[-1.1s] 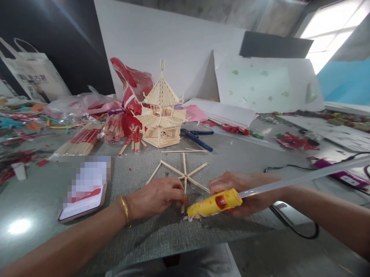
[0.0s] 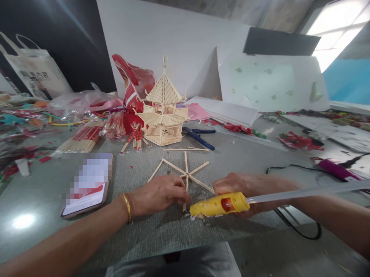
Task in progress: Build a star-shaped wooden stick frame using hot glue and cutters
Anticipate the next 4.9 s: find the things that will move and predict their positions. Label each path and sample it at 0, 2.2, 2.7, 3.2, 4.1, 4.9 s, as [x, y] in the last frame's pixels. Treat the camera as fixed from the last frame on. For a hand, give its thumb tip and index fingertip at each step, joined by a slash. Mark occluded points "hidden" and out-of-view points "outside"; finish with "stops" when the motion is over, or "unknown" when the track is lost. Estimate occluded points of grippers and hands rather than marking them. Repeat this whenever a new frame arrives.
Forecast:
yellow hot glue gun: [220, 205] [245, 139] [251, 140] stops
left hand: [179, 195]/[188, 206] [171, 172]/[175, 171] [178, 183]/[175, 188] [183, 202]/[185, 208] [185, 199]/[186, 207] [193, 178]/[193, 172]
right hand: [235, 220]/[235, 207] [250, 136]/[244, 137] [228, 175]/[221, 170] [196, 210]/[201, 213] [200, 213]/[200, 214] [205, 164]/[200, 162]

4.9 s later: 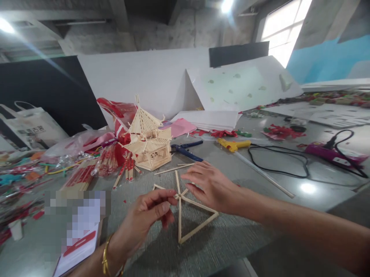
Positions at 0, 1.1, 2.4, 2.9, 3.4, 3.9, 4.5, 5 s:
pink paper sheet: [182, 127] [182, 127] [182, 127] [184, 131] [184, 133] [188, 135] stops
right hand: [187, 184]/[183, 182] [191, 169]/[197, 179] [179, 137]/[179, 134] [184, 142]/[184, 138] [192, 145]/[191, 147] [185, 176]/[181, 177] [185, 179]/[182, 181] [174, 191]/[170, 192]

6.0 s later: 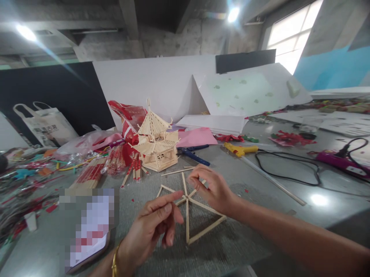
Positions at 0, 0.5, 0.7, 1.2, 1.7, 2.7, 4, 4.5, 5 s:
left hand: [174, 205]/[182, 195] [175, 207]/[184, 199] [180, 212]/[190, 202] [177, 209]/[187, 197] [183, 215]/[193, 203] [180, 227]/[183, 219] [183, 235]/[197, 232] [188, 216]/[180, 224] [188, 224]/[185, 238]
right hand: [190, 178]/[194, 186] [185, 195]/[181, 194] [187, 197]/[187, 201] [194, 188]/[195, 194] [192, 203]/[192, 207] [213, 202]/[210, 202] [207, 237]/[200, 236] [202, 236]/[204, 240] [197, 242]/[199, 242]

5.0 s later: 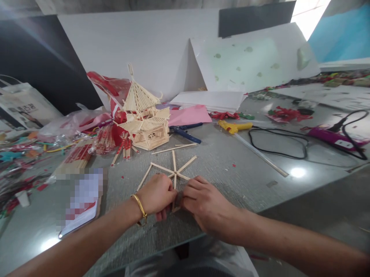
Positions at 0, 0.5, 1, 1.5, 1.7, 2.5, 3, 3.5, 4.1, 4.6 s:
short wooden stick: [145, 177] [145, 177] [145, 177] [145, 177] [145, 177] [145, 177] [142, 180] [141, 180] [158, 180] [157, 179]
left hand: [175, 195]/[171, 207] [174, 197]/[171, 209] [178, 194]/[171, 208] [153, 178]/[158, 187] [153, 181]/[163, 187] [139, 157]/[137, 168] [144, 176]/[140, 183] [144, 180]/[138, 186] [153, 184]/[154, 189] [154, 184]/[153, 188]
right hand: [182, 209]/[185, 210] [182, 213]/[183, 211] [185, 210]/[180, 205] [228, 186]/[218, 179] [216, 190]/[207, 185] [187, 180]/[188, 177] [188, 177]/[189, 180] [207, 156]/[205, 155] [187, 164]/[189, 165] [185, 166]/[188, 168]

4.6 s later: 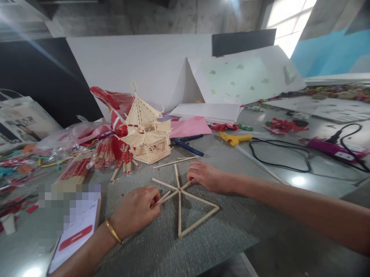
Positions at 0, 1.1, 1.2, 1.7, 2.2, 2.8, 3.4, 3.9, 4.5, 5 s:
star-shaped wooden stick frame: [179, 189] [179, 190] [179, 190] [179, 191] [175, 181] [175, 190] stops
short wooden stick: [161, 199] [163, 198] [163, 199] [162, 200] [155, 189] [157, 198] [152, 201] [152, 201] [146, 193] [143, 194]
left hand: [156, 203]/[156, 208] [161, 202]/[158, 208] [161, 203]/[158, 208] [161, 202]/[159, 207] [152, 193]/[148, 199] [158, 202]/[155, 207] [150, 203]/[147, 209] [150, 205]/[145, 211] [149, 197]/[144, 202] [152, 188]/[158, 190]
right hand: [189, 182]/[191, 184] [182, 188]/[183, 191] [182, 188]/[183, 191] [182, 188]/[184, 192] [180, 178]/[181, 183] [179, 186]/[180, 188] [183, 196]/[180, 198] [181, 195]/[182, 199] [191, 177]/[194, 180] [191, 170]/[193, 173]

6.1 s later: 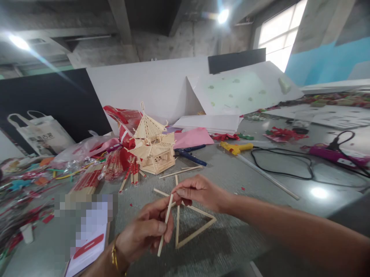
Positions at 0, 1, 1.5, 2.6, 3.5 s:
short wooden stick: [165, 224] [168, 228] [167, 226] [159, 204] [158, 232]
left hand: [168, 228]/[182, 201] [170, 234]/[186, 204] [169, 230]/[183, 202] [161, 200]/[164, 206] [150, 250]/[163, 230]
right hand: [175, 193]/[171, 201] [179, 200]/[173, 202] [179, 199]/[174, 197] [205, 207]/[205, 212] [219, 209]/[217, 211]

